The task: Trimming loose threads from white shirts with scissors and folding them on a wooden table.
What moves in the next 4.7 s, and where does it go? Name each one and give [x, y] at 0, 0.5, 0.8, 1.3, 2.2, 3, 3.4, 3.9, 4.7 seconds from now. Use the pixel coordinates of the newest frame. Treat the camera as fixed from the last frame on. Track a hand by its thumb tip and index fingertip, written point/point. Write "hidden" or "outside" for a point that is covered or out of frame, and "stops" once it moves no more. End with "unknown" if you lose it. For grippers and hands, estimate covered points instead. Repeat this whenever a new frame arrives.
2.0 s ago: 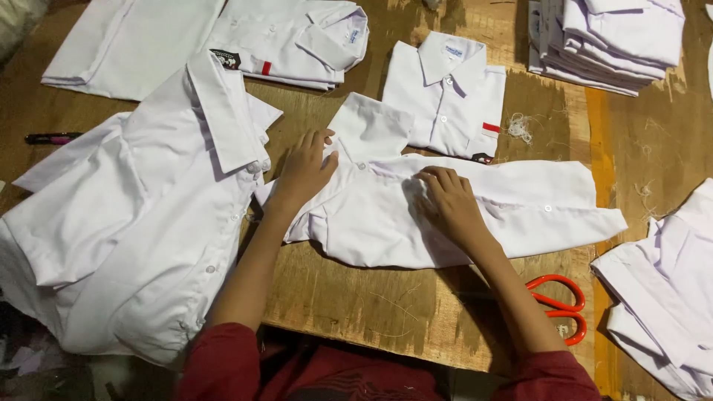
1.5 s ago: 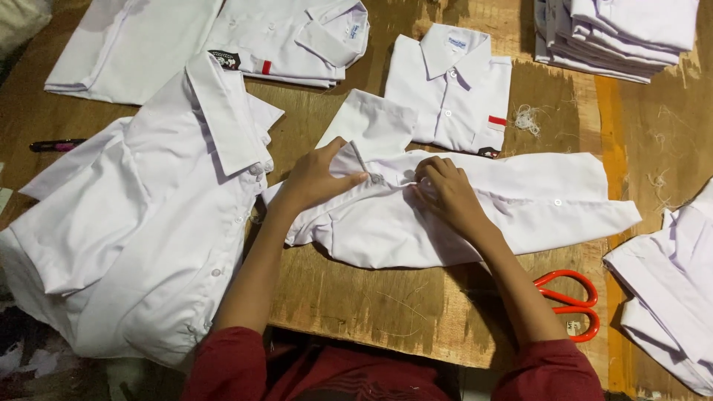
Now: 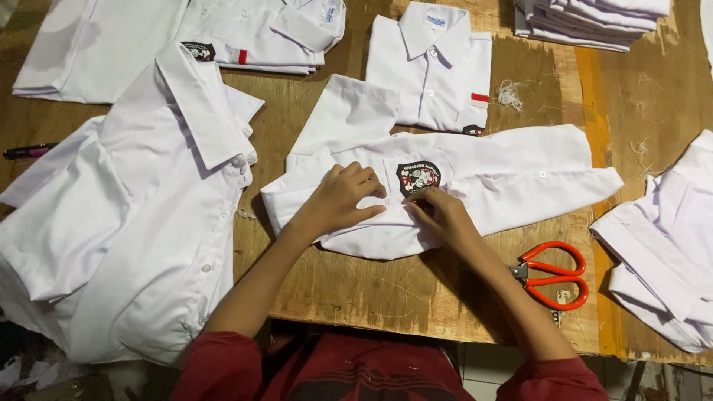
red-handled scissors: [535, 273] [520, 268] [540, 267] [524, 267] [468, 223] [422, 262] [410, 268] [411, 262] [410, 256]
left hand: [384, 208]/[376, 197] [425, 243]/[423, 228] [473, 279]/[475, 254] [471, 250]/[473, 240] [373, 196]/[366, 190] [374, 181]/[363, 180] stops
right hand: [408, 207]/[407, 201] [520, 248]/[517, 238] [557, 289]/[555, 255] [524, 288]/[530, 261] [475, 247]/[485, 220] [445, 254]/[409, 284] [439, 276]/[385, 283] [424, 260]/[396, 287] [420, 253]/[401, 285]

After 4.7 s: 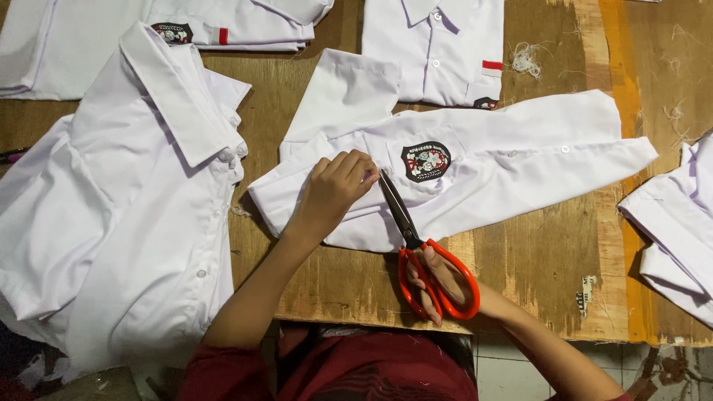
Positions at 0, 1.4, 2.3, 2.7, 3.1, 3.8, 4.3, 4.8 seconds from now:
white short-sleeved shirt with badge: [430, 172] [431, 169] [430, 171] [426, 168] [419, 164] [421, 157] stops
red-handled scissors: [420, 254] [490, 181] [456, 175] [515, 153] [564, 153] [648, 211] [559, 288] [552, 290]
left hand: [377, 174]/[366, 175] [386, 196]/[385, 156] [369, 181]/[366, 191] [325, 136]/[332, 146] [273, 152]/[311, 135] [325, 135]/[330, 122] [397, 228]/[412, 206] [374, 244]/[371, 223]
right hand: [430, 247]/[411, 281] [446, 201]/[462, 184] [450, 189]/[456, 168] [505, 175]/[512, 153] [541, 168]/[551, 161] [591, 221]/[602, 207] [502, 287]/[497, 257] [513, 256]/[513, 232]

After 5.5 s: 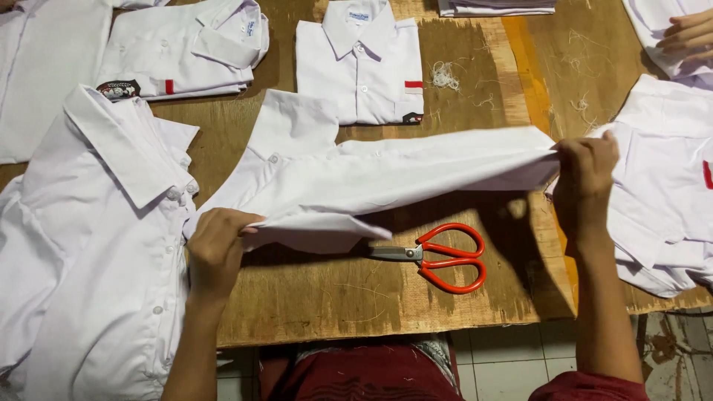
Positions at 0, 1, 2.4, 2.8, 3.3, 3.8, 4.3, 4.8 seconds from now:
white short-sleeved shirt with badge: [373, 174] [372, 193] [371, 209] [372, 205] [374, 201] [375, 202] [369, 202] [367, 201]
left hand: [244, 219]/[257, 218] [233, 247]/[247, 206] [247, 235]/[254, 221] [246, 216]/[244, 203] [254, 191]/[249, 176] [248, 151]/[255, 139] [271, 174]/[254, 151] [271, 176]/[259, 153]
right hand: [565, 149]/[562, 146] [561, 199]/[560, 194] [387, 232]/[387, 230] [404, 276]/[401, 275] [376, 272]/[371, 247] [400, 251]/[388, 229] [392, 245]/[380, 230] [327, 273]/[353, 278]

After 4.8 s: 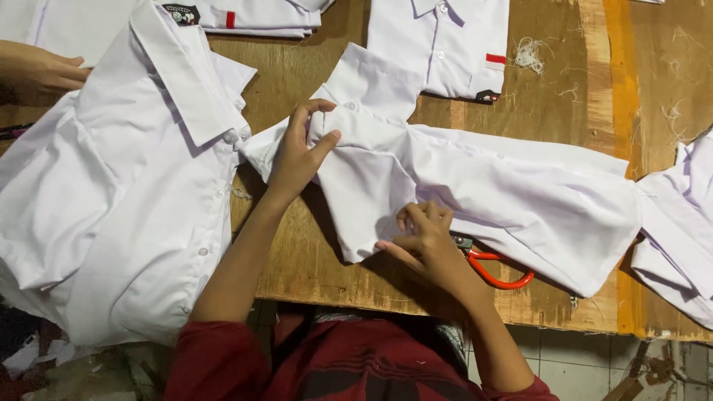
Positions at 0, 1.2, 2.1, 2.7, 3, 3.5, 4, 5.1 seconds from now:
white short-sleeved shirt with badge: [435, 178] [427, 192] [426, 178] [430, 181] [430, 186] [429, 189] [432, 186] [436, 189]
red-handled scissors: [477, 253] [477, 253] [477, 253] [477, 253] [477, 253] [477, 253] [489, 253] [492, 256]
left hand: [339, 135]/[330, 108] [312, 216]/[289, 188] [330, 151]/[339, 119] [350, 200]/[328, 201] [332, 201]/[330, 200] [382, 201]/[372, 196] [397, 193]/[391, 195] [369, 211]/[383, 182]
right hand: [378, 246]/[403, 255] [485, 143]/[485, 132] [449, 176]/[449, 161] [455, 201]/[454, 195] [450, 226]/[438, 202] [461, 234]/[451, 227] [495, 282]/[507, 248] [555, 208]/[553, 193]

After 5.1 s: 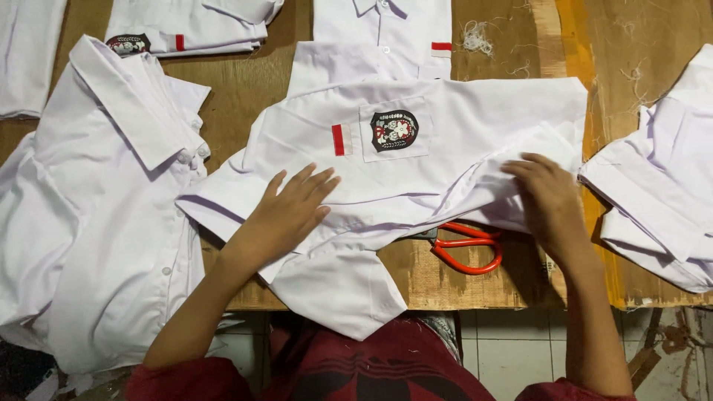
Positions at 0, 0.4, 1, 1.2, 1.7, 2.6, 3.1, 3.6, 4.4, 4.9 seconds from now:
left hand: [324, 211]/[335, 180] [301, 208]/[313, 180] [263, 240]/[293, 226] [257, 216]/[267, 206] [250, 224]/[256, 219] [239, 222]/[227, 211] [210, 233]/[216, 227] [260, 215]/[246, 179] [225, 215]/[199, 239] [215, 207]/[183, 232]
right hand: [511, 184]/[506, 170] [481, 191]/[489, 192] [517, 187]/[518, 196] [495, 196]/[499, 196] [546, 164]/[544, 164] [537, 174]/[541, 159] [518, 168]/[524, 136] [536, 146]/[544, 128] [532, 170]/[529, 168] [567, 165]/[564, 154]

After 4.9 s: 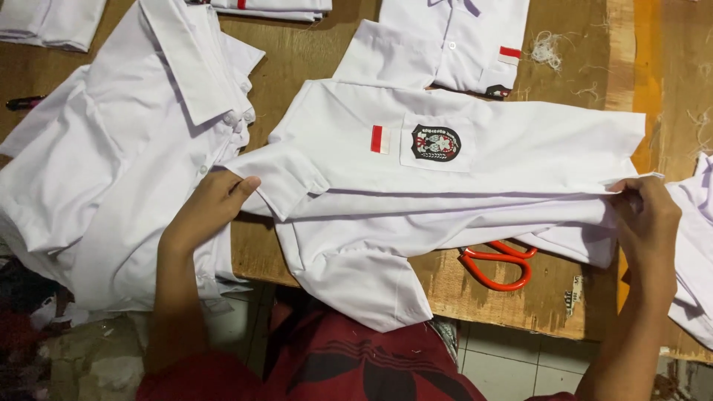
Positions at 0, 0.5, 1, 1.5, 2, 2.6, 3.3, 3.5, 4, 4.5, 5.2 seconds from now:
left hand: [258, 177]/[222, 196] [261, 187]/[223, 211] [306, 197]/[292, 184] [360, 195]/[382, 165] [356, 186]/[379, 158] [423, 194]/[432, 148] [424, 202]/[430, 149] [422, 202]/[430, 149] [424, 201]/[431, 148] [424, 201]/[432, 147] [421, 200]/[432, 163]
right hand: [615, 203]/[615, 191] [613, 204]/[628, 192] [532, 201]/[518, 182] [410, 186]/[412, 177] [494, 221]/[487, 216] [462, 185]/[465, 182] [456, 220]/[451, 188] [510, 226]/[508, 265] [455, 254]/[447, 239] [459, 282]/[448, 253] [508, 199]/[507, 193]

